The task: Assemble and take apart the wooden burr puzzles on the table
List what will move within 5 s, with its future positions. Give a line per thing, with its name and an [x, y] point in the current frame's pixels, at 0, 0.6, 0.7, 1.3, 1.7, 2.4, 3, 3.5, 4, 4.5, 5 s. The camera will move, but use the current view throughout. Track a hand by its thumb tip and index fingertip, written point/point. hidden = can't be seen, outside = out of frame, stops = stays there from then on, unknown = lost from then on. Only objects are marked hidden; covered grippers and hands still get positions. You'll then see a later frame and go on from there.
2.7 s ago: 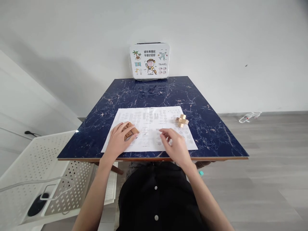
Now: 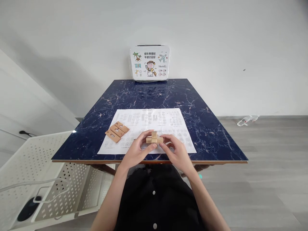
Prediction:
left hand: [157, 143]/[155, 131] [155, 143]/[155, 131] [155, 142]/[155, 130] [155, 142]/[157, 130] [155, 143]/[154, 127] [146, 136]/[153, 131] [159, 151]/[155, 134] [157, 150]/[154, 133] [150, 139]/[155, 133] stops
right hand: [161, 143]/[160, 139] [162, 143]/[160, 140] [162, 143]/[160, 139] [164, 142]/[158, 137] [163, 143]/[157, 136] [158, 145]/[156, 143] [160, 145]/[157, 143] [160, 145]/[158, 141] [161, 143]/[158, 140] [162, 142]/[159, 139] [168, 139]/[165, 135]

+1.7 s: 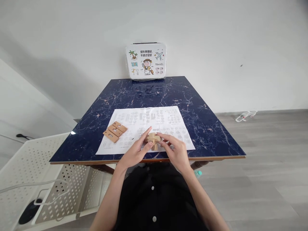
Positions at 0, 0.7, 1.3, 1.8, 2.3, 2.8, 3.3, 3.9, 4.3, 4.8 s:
left hand: [153, 142]/[152, 126] [143, 136]/[151, 130] [156, 150]/[152, 133] [155, 149]/[152, 132] [147, 138]/[153, 132] [147, 138]/[152, 132] [147, 136]/[151, 130] [147, 135]/[148, 129] stops
right hand: [161, 141]/[155, 135] [156, 144]/[154, 142] [157, 144]/[155, 142] [158, 143]/[155, 140] [159, 142]/[156, 138] [160, 141]/[157, 138] [166, 137]/[163, 134] [162, 136]/[163, 135] [163, 135]/[161, 134] [156, 141]/[157, 140]

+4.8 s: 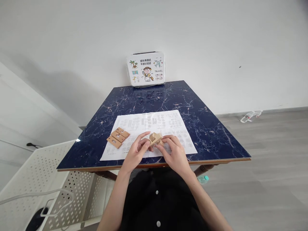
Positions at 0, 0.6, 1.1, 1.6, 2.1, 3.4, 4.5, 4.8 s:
small pale wooden burr puzzle: [154, 140] [154, 140] [155, 139] [156, 136] [155, 137] [139, 127] [127, 126] [126, 126]
left hand: [150, 141]/[151, 133] [147, 141]/[152, 136] [148, 141]/[151, 134] [146, 138]/[145, 133] [151, 142]/[148, 136] [145, 128]/[141, 122] [132, 129]/[129, 122] [148, 144]/[147, 140]
right hand: [158, 145]/[160, 144] [159, 145]/[159, 143] [159, 143]/[161, 144] [166, 138]/[166, 138] [165, 138]/[164, 138] [160, 142]/[159, 139] [159, 143]/[159, 141] [159, 144]/[159, 142]

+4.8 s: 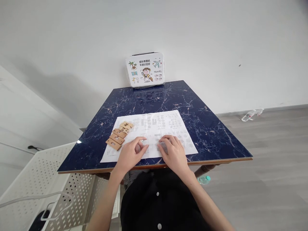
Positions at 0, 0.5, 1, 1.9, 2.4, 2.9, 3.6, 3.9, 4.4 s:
left hand: [148, 145]/[147, 140] [145, 147]/[145, 148] [144, 146]/[144, 148] [144, 146]/[144, 148] [144, 147]/[144, 148] [144, 147]/[144, 148] [143, 146]/[143, 147] [136, 143]/[133, 138] [128, 138]/[116, 128]

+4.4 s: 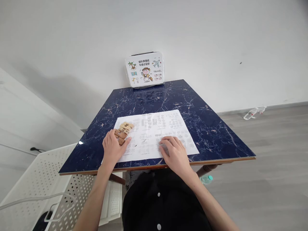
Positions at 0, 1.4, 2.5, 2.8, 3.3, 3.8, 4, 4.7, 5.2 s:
flat notched wooden puzzle piece marked 3: [121, 134] [145, 138] [162, 140] [163, 140] [163, 139] [162, 136] [155, 139] [154, 147] [152, 149]
flat wooden puzzle piece with side notch: [120, 140] [141, 142] [157, 142] stops
left hand: [129, 138]/[116, 129] [149, 142]/[142, 131] [155, 152]/[148, 134] [153, 151]/[146, 134] [152, 149]/[145, 133] [151, 149]/[143, 132] [149, 150]/[140, 130] [151, 161]/[145, 133] [155, 165]/[150, 135]
right hand: [162, 146]/[160, 145] [163, 145]/[160, 144] [163, 144]/[163, 139] [163, 143]/[165, 138] [165, 142]/[165, 138] [167, 138]/[165, 143] [161, 138]/[159, 145] [158, 144]/[160, 152] [157, 144]/[158, 153]

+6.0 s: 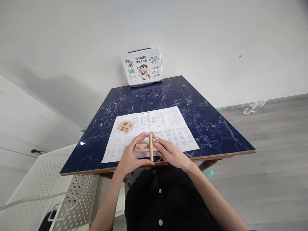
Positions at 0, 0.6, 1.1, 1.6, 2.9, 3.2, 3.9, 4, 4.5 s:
flat wooden puzzle piece with closed slot: [151, 148] [151, 149] [151, 149] [158, 138] [151, 144] stops
flat notched wooden puzzle piece marked 3: [146, 148] [146, 148] [146, 148] [154, 136] [146, 145] [147, 147] [147, 144] stops
flat wooden puzzle piece with side notch: [154, 137] [154, 137] [154, 137] [154, 137] [129, 133] [140, 135] [143, 140] stops
left hand: [156, 163]/[148, 132] [156, 164]/[148, 133] [155, 164]/[148, 133] [142, 141]/[144, 133] [125, 124]/[128, 125] [139, 123]/[140, 124] [144, 128]/[146, 128] stops
right hand: [154, 143]/[154, 151] [155, 144]/[154, 151] [153, 144]/[154, 152] [162, 135]/[164, 145] [156, 141]/[153, 147] stops

